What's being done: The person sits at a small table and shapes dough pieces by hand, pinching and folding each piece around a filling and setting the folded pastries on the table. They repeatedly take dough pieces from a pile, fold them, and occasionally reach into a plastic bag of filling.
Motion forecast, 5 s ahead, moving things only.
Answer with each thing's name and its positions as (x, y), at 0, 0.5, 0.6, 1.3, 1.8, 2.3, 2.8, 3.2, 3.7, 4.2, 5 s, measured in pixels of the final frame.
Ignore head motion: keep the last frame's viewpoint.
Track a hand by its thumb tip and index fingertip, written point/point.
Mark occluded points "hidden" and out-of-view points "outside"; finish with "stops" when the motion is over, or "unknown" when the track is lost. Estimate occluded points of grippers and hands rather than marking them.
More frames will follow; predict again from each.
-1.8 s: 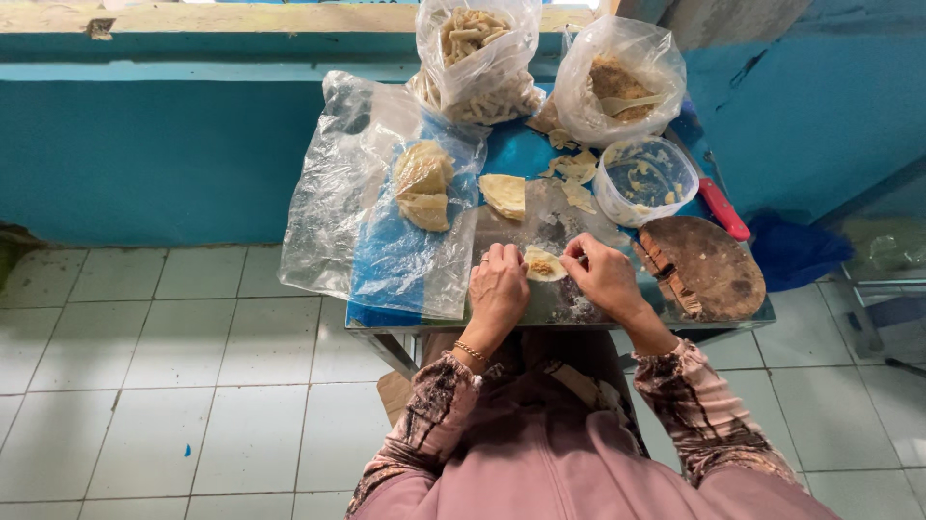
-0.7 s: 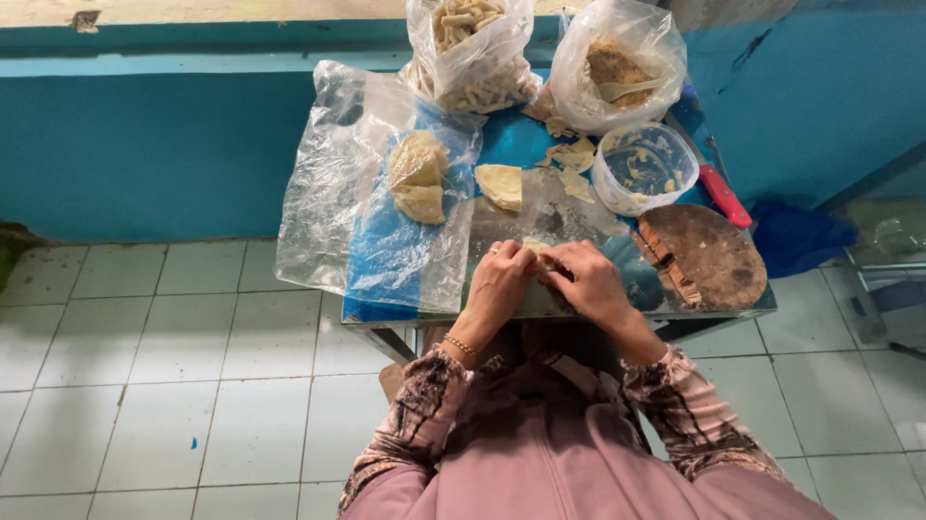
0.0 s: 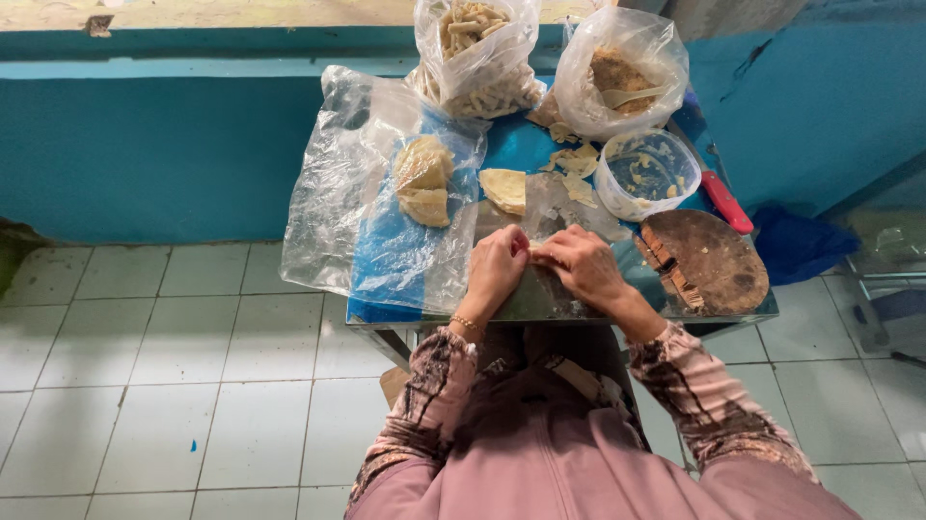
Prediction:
thin pastry wrapper with filling: (532, 253) (532, 248) (534, 247) (536, 239) (529, 233) (518, 12) hidden hidden hidden hidden hidden
thin wedge-shaped pastry wrapper: hidden hidden hidden hidden hidden hidden (498, 187) (517, 177) (545, 257) stops
left hand: (527, 249)/(523, 245) (530, 244)/(522, 246) (528, 240)/(521, 242) (525, 238)/(526, 237) (530, 235)/(524, 235) (529, 262)/(527, 266) (538, 266)/(534, 268) (513, 217)/(514, 186) (531, 274)/(530, 258) (537, 288)/(537, 273) (530, 290)/(535, 275)
right hand: (542, 264)/(538, 256) (539, 246)/(542, 240) (540, 250)/(540, 243) (536, 244)/(539, 237) (538, 242)/(537, 230) (519, 8)/outside (503, 205)/(514, 187) (519, 166)/(517, 165) (546, 285)/(539, 270) (645, 209)/(641, 197) (596, 252)/(571, 233)

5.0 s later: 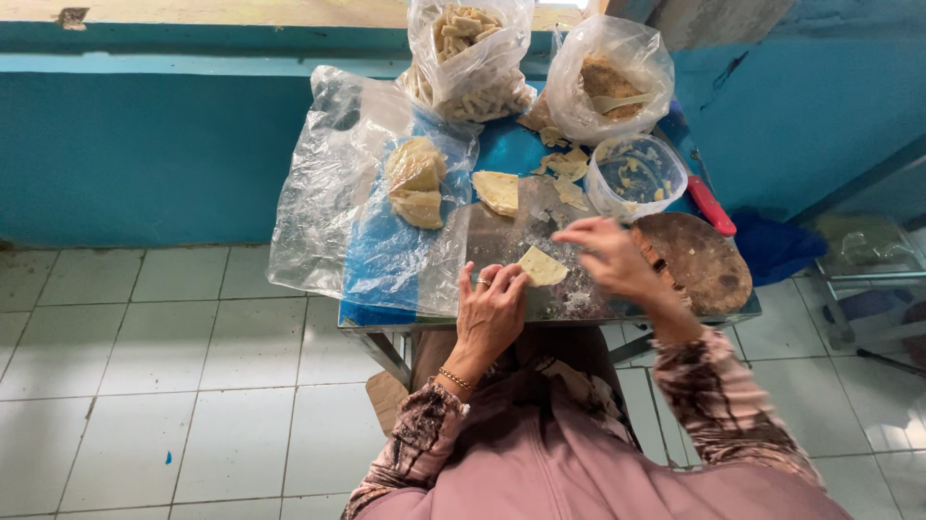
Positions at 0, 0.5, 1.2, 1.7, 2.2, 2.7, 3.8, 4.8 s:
small pale plastic spoon: (616, 103) (616, 103) (616, 103) (620, 113) (623, 122) (626, 129) (548, 256) (613, 115)
left hand: (521, 292)/(526, 278) (522, 294)/(525, 279) (522, 298)/(523, 284) (526, 309)/(526, 293) (525, 314)/(526, 294) (519, 302)/(519, 292) (522, 284)/(532, 267) (514, 285)/(513, 267)
right hand: (585, 255)/(561, 236) (565, 257)/(540, 242) (622, 198)/(610, 184) (630, 111)/(628, 107) (629, 113)/(623, 109) (651, 131)/(642, 133) (561, 251)/(564, 245) (634, 111)/(632, 112)

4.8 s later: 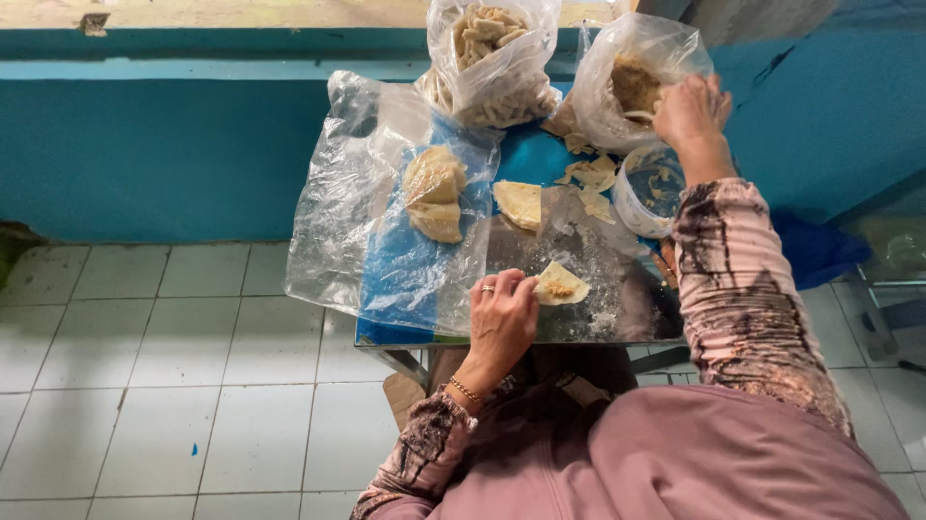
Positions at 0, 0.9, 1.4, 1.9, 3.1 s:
thin wedge-shaped pastry wrapper: (558, 286) (552, 279) (551, 274) (545, 270) (552, 277)
left hand: (534, 296)/(533, 279) (540, 281)/(535, 270) (543, 296)/(544, 287) (540, 271)/(536, 268) (547, 281)/(545, 278)
right hand: (665, 110)/(662, 112) (564, 276)/(573, 263) (560, 294)/(563, 270) (552, 274)/(554, 267) (554, 279)/(556, 273)

